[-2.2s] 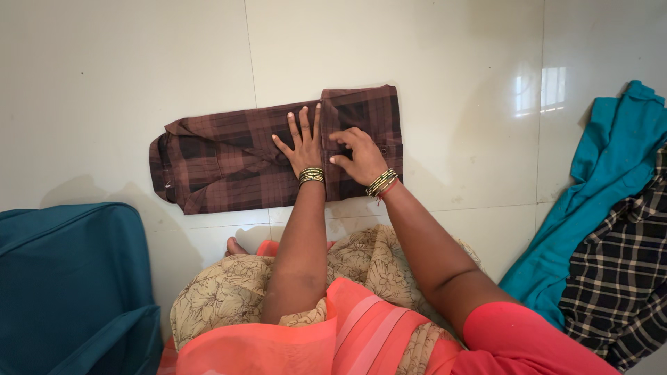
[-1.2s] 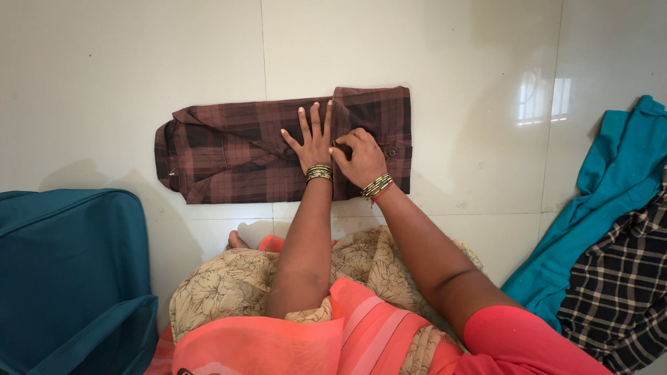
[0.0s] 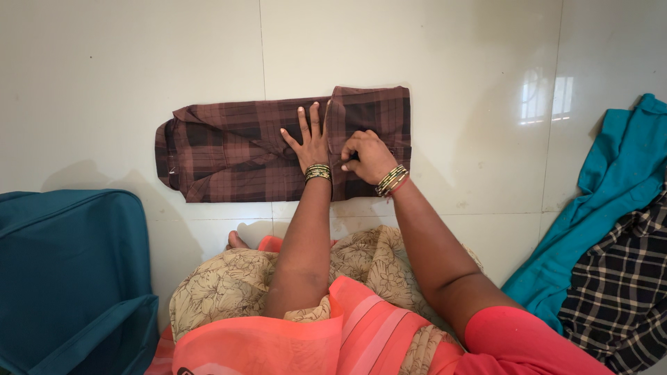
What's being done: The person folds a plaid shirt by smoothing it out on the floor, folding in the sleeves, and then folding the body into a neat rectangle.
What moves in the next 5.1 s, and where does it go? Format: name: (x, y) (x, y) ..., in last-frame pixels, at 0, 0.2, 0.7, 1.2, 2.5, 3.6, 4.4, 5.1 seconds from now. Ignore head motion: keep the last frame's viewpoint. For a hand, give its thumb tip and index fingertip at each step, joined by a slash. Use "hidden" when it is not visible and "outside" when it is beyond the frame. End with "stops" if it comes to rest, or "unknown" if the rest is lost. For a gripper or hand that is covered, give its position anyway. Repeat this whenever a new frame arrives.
left hand: (320, 141)/(328, 108) (317, 137)/(327, 108) (321, 139)/(328, 108) (323, 139)/(328, 106) (332, 137)/(323, 134) (328, 144)/(324, 148) (327, 144)/(321, 150) (328, 146)/(321, 153)
right hand: (345, 169)/(348, 157) (344, 163)/(347, 154) (339, 155)/(340, 149) (336, 154)/(339, 146) (383, 119)/(384, 113) (352, 154)/(357, 147) (344, 152)/(348, 136) (359, 134)/(375, 104)

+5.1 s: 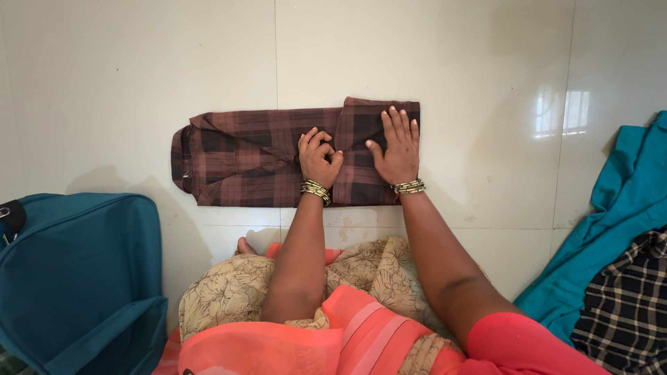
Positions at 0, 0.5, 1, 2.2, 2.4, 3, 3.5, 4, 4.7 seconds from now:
brown plaid shirt: (296, 155) (296, 157) (294, 154) (295, 149) (294, 145) (297, 141) (296, 140) (299, 139) (297, 133)
left hand: (338, 153)/(331, 159) (380, 148)/(370, 123) (369, 125)/(351, 98) (365, 112)/(347, 87) (361, 103)/(343, 79) (366, 85)/(358, 77) (358, 69)/(346, 72) (371, 144)/(363, 112) (378, 153)/(360, 101)
right hand: (369, 141)/(386, 112) (381, 142)/(401, 105) (391, 142)/(404, 115) (363, 176)/(380, 125) (358, 161)/(386, 117) (357, 150)/(383, 116) (358, 148)/(384, 115) (361, 150)/(384, 115) (419, 119)/(458, 98)

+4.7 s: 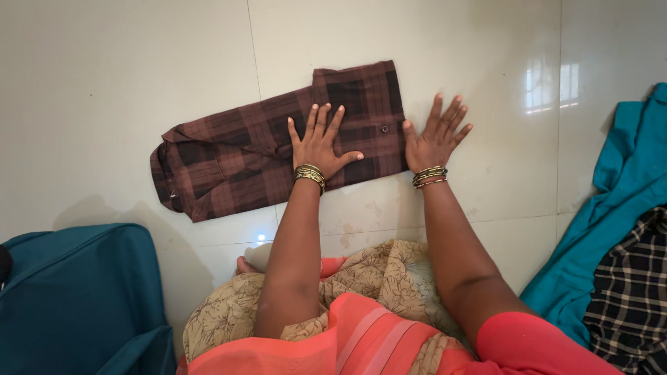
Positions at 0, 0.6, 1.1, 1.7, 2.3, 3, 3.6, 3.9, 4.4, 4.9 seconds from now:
brown plaid shirt: (281, 148) (284, 143) (302, 184) (306, 199) (306, 195) (304, 195) (303, 195) (303, 194) (304, 185) (316, 180)
left hand: (365, 160)/(342, 109) (364, 152)/(338, 105) (375, 188)/(348, 148) (339, 138)/(334, 126) (339, 132)/(332, 131) (338, 128)/(322, 133) (390, 152)/(380, 119) (392, 150)/(377, 115) (396, 138)/(375, 101) (398, 129)/(376, 92)
right hand: (403, 122)/(441, 96) (355, 151)/(376, 115) (370, 195)/(383, 152) (385, 180)/(391, 164) (386, 180)/(392, 161) (385, 180)/(392, 160) (388, 177)/(393, 161) (392, 173)/(398, 155) (401, 164)/(407, 147) (439, 145)/(445, 136)

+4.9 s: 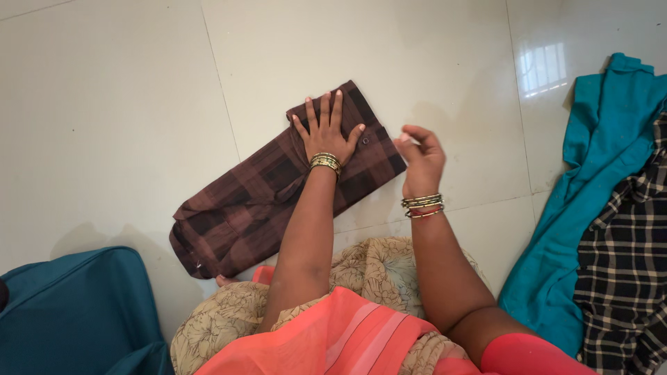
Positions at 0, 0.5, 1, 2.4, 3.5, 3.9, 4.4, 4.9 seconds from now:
brown plaid shirt: (289, 185) (294, 165) (304, 147) (308, 149) (309, 151) (306, 154) (299, 173) (302, 184)
left hand: (363, 127)/(338, 93) (353, 83)/(320, 57) (310, 87)/(291, 68) (307, 94)/(292, 91) (297, 105)/(277, 98) (378, 144)/(345, 96) (366, 174)/(339, 126) (377, 187)/(349, 139)
right hand: (401, 139)/(406, 129) (400, 140)/(403, 133) (355, 163)/(364, 147) (366, 142)/(368, 143) (372, 149)/(377, 145) (395, 138)/(403, 131) (372, 148)/(366, 152) (398, 131)/(397, 127)

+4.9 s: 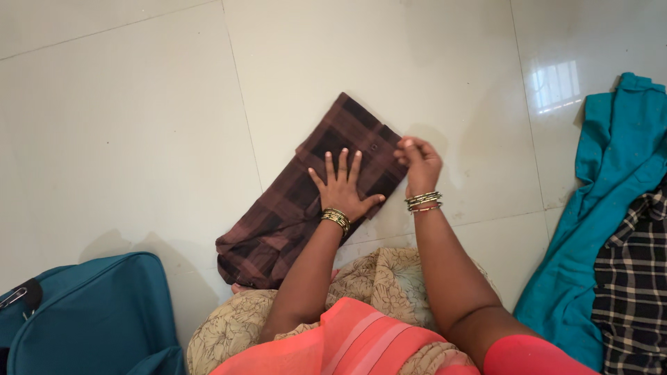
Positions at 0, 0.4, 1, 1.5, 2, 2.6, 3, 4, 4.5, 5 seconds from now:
brown plaid shirt: (311, 195) (318, 191) (319, 189) (319, 188) (319, 188) (316, 127) (325, 119) (331, 123) (327, 123) (334, 163)
left hand: (385, 199)/(358, 151) (369, 150)/(354, 124) (381, 129)/(358, 87) (371, 134)/(350, 95) (351, 195)/(319, 158) (341, 94)/(293, 88) (280, 145)/(276, 141) (290, 191)/(300, 179) (288, 191)/(297, 184) (302, 208)/(306, 203)
right hand: (405, 144)/(405, 140) (386, 159)/(388, 149) (382, 160)/(386, 149) (373, 165)/(380, 150) (372, 167)/(380, 151) (379, 156)/(385, 142) (382, 160)/(385, 147) (389, 178)/(374, 169) (379, 173)/(369, 167) (385, 186)/(374, 182)

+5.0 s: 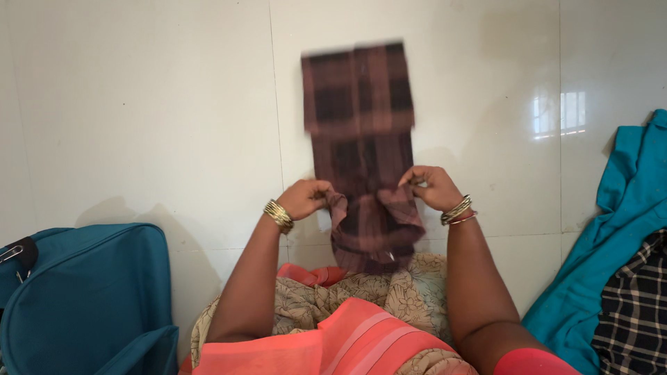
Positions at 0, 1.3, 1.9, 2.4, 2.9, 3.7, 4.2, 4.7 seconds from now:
brown plaid shirt: (363, 158) (352, 162) (349, 162) (349, 159) (350, 166) (349, 171) (344, 190) (353, 200)
left hand: (327, 200)/(331, 195) (326, 201)/(318, 193) (319, 200)/(303, 180) (359, 197)/(343, 184) (385, 218)/(386, 189) (389, 219)/(385, 192) (381, 247)/(376, 217) (270, 207)/(269, 203)
right hand: (413, 187)/(402, 182) (393, 178)/(403, 150) (391, 180)/(401, 149) (389, 194)/(401, 153) (393, 166)/(406, 142) (357, 152)/(377, 119) (361, 212)/(388, 180) (350, 264)/(385, 203)

